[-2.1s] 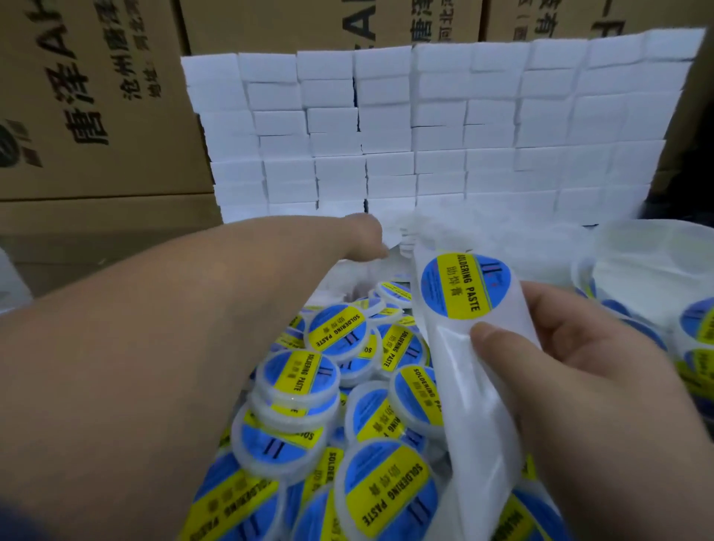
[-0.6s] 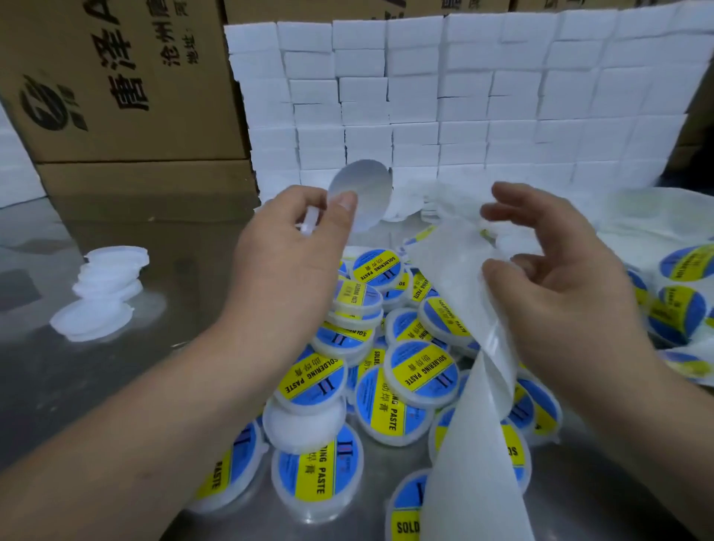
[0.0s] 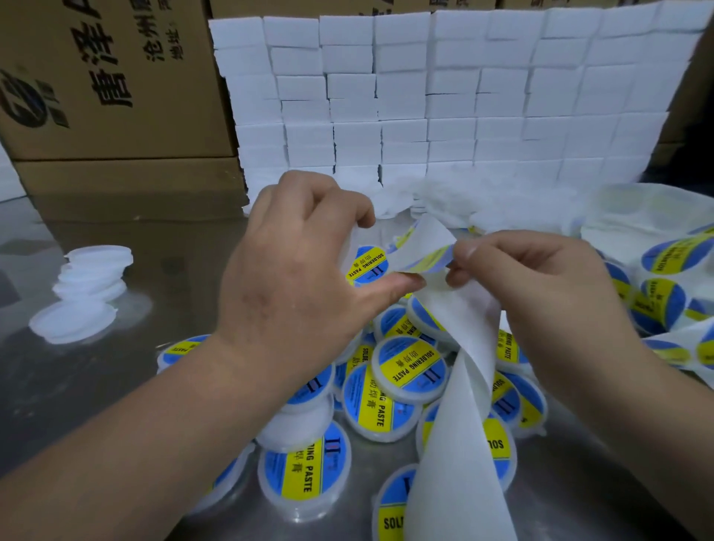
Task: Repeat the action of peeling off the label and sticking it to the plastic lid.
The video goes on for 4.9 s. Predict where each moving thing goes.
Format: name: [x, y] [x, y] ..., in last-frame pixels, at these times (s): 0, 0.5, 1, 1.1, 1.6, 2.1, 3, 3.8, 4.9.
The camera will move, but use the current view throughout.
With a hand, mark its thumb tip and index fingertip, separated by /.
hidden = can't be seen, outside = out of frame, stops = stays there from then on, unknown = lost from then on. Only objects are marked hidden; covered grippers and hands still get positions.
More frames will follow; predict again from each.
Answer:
white label backing strip: [471, 351] [486, 353] [477, 375] [475, 375] [480, 383] [485, 384] [437, 384] [425, 365] [416, 308]
round translucent plastic lid: [348, 245] [300, 211] [364, 256] [362, 261] [369, 262] [376, 267] [405, 285] [393, 317] hidden
round blue and yellow label: [431, 262] [444, 221] [380, 269] [378, 268] [375, 269] [381, 269] [405, 285] [393, 315] hidden
left hand: [416, 268]/[360, 221] [324, 186]/[343, 180] [345, 195]/[397, 201] [340, 191]/[405, 213] [398, 262]/[418, 213] [421, 274]/[422, 216] [429, 252]/[436, 248] [422, 281]/[427, 282] [443, 304]/[423, 303]
right hand: [452, 245]/[434, 267] [460, 229]/[456, 243] [423, 299]/[396, 290] [422, 300]/[392, 285] [410, 304]/[382, 279] [421, 301]/[392, 283] [428, 262]/[411, 281] [435, 272]/[424, 278] [461, 246]/[428, 265]

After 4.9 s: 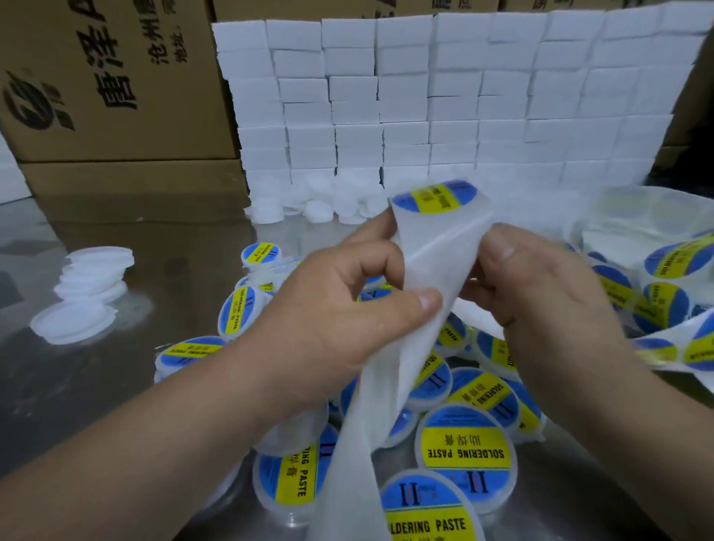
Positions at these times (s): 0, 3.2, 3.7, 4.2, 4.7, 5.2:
white label backing strip: [413, 312] hidden hidden hidden [437, 339] [418, 349]
round translucent plastic lid: hidden hidden hidden hidden [378, 209] [364, 287]
round blue and yellow label: [435, 197] hidden hidden hidden [437, 245] [397, 273]

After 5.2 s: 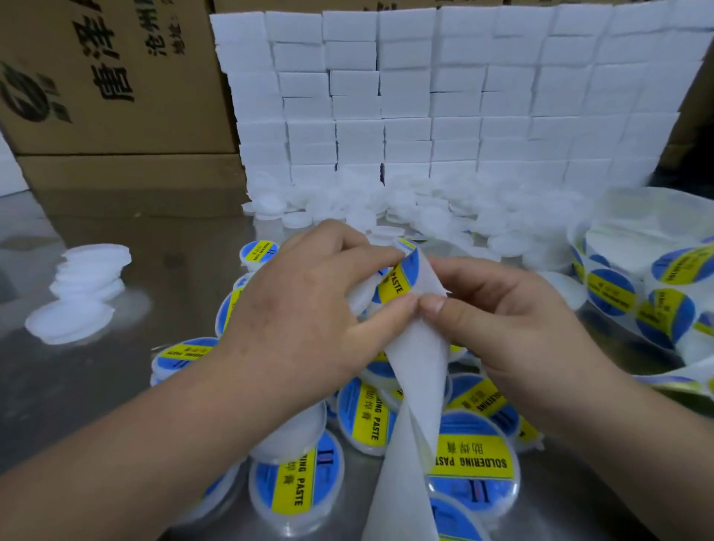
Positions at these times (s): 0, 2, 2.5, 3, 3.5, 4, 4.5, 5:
white label backing strip: [418, 357] [449, 335] [428, 314] [467, 359] [461, 372] [464, 381] [443, 389] [452, 389]
round translucent plastic lid: [364, 292] hidden hidden [350, 272] [344, 272] [350, 269] [362, 251] [354, 270]
round blue and yellow label: [397, 279] hidden [469, 484] [370, 208] [415, 264] [418, 264] [388, 283] [402, 258]
right hand: [418, 302]/[385, 266] [450, 259]/[457, 235] [455, 251]/[468, 220] [492, 260]/[472, 202] [461, 241]/[426, 298] [434, 256]/[422, 274] [421, 309]/[405, 316] [426, 299]/[400, 290]

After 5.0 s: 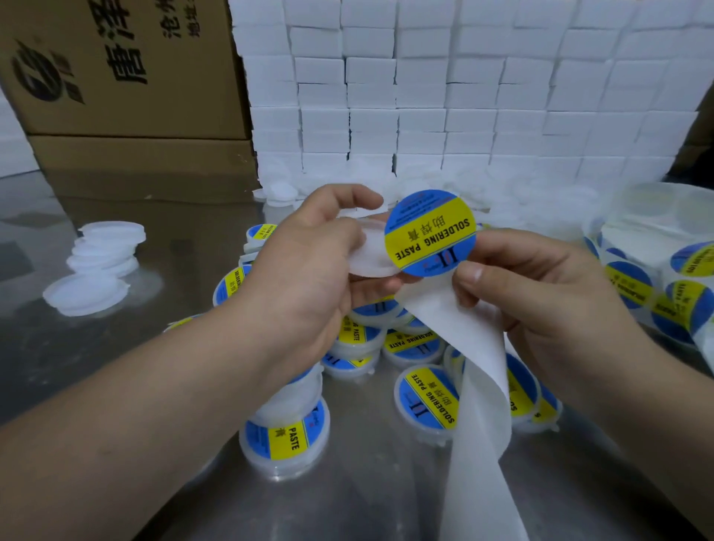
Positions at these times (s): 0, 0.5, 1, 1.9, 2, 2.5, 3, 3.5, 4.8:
white label backing strip: [477, 363] [483, 355] [474, 362] [473, 373] [472, 372] [468, 371] [478, 353] [476, 384] [434, 318]
round translucent plastic lid: [376, 248] [386, 214] [377, 227] [408, 249] [409, 252] [408, 254] [376, 253] [415, 279] [349, 327]
round blue and yellow label: [431, 233] [453, 216] [417, 247] [415, 253] [414, 255] [410, 256] [376, 253] [415, 279] [349, 324]
left hand: [363, 235]/[391, 207] [411, 225]/[413, 210] [374, 210]/[405, 174] [436, 238]/[444, 195] [437, 239]/[444, 200] [427, 240]/[459, 178] [427, 219]/[408, 211] [463, 237]/[461, 238] [415, 219]/[437, 200]
right hand: [451, 275]/[429, 263] [469, 258]/[450, 256] [445, 275]/[421, 267] [455, 276]/[422, 286] [450, 277]/[423, 288] [417, 267]/[416, 289] [443, 245]/[443, 281] [431, 280]/[425, 296] [431, 309]/[465, 175]

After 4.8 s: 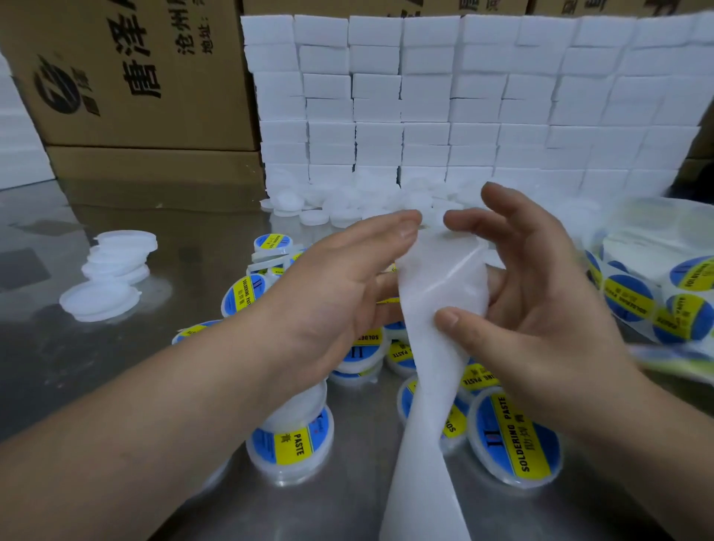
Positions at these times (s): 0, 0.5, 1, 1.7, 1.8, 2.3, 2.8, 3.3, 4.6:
white label backing strip: [435, 329] [438, 322] [486, 317] [483, 304] [481, 307] [472, 323] [469, 323] [474, 311] [472, 362]
round translucent plastic lid: hidden hidden hidden hidden [371, 223] [370, 188] [351, 258] [351, 258] hidden
round blue and yellow label: hidden [453, 230] [522, 219] [502, 226] [501, 225] [480, 231] [473, 238] [475, 236] [431, 270]
left hand: [418, 234]/[439, 214] [435, 243]/[454, 210] [353, 171]/[382, 168] [368, 227]/[354, 224] [368, 209]/[357, 210] [368, 182]/[387, 164] [354, 214]/[384, 202] [375, 243]/[370, 227] [419, 246]/[442, 248]
right hand: [433, 320]/[465, 194] [480, 259]/[447, 251] [504, 242]/[496, 231] [498, 253]/[485, 218] [493, 251]/[487, 218] [473, 251]/[469, 227] [466, 259]/[460, 233] [475, 267]/[460, 226] [453, 282]/[421, 258]

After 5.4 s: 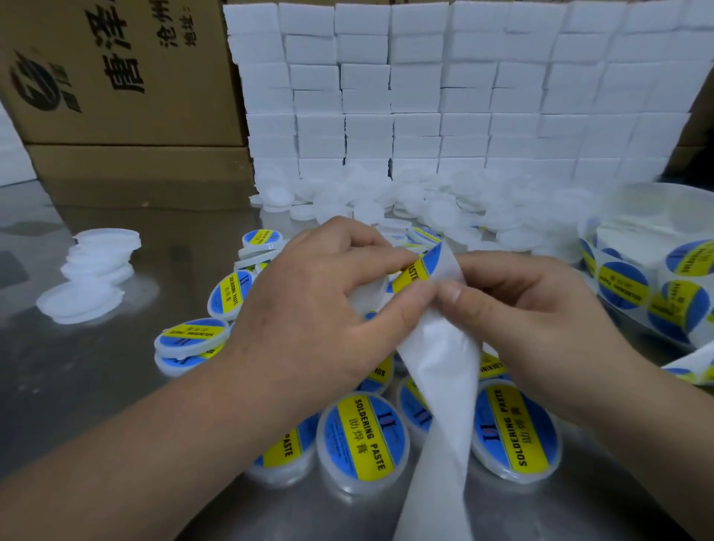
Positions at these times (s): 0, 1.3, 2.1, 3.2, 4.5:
white label backing strip: [444, 363] [474, 362] [459, 377] stops
round translucent plastic lid: [368, 296] [338, 259] [358, 255] [363, 263] [398, 294]
round blue and yellow label: [415, 271] [414, 255] [374, 269] [369, 267] [398, 294]
left hand: [440, 279]/[432, 253] [430, 277]/[372, 233] [342, 219]/[393, 204] [401, 252]/[412, 215] [406, 231]/[392, 267]
right hand: [427, 289]/[392, 286] [433, 267]/[434, 280] [426, 310]/[405, 299] [425, 307]/[389, 272] [457, 244]/[427, 315]

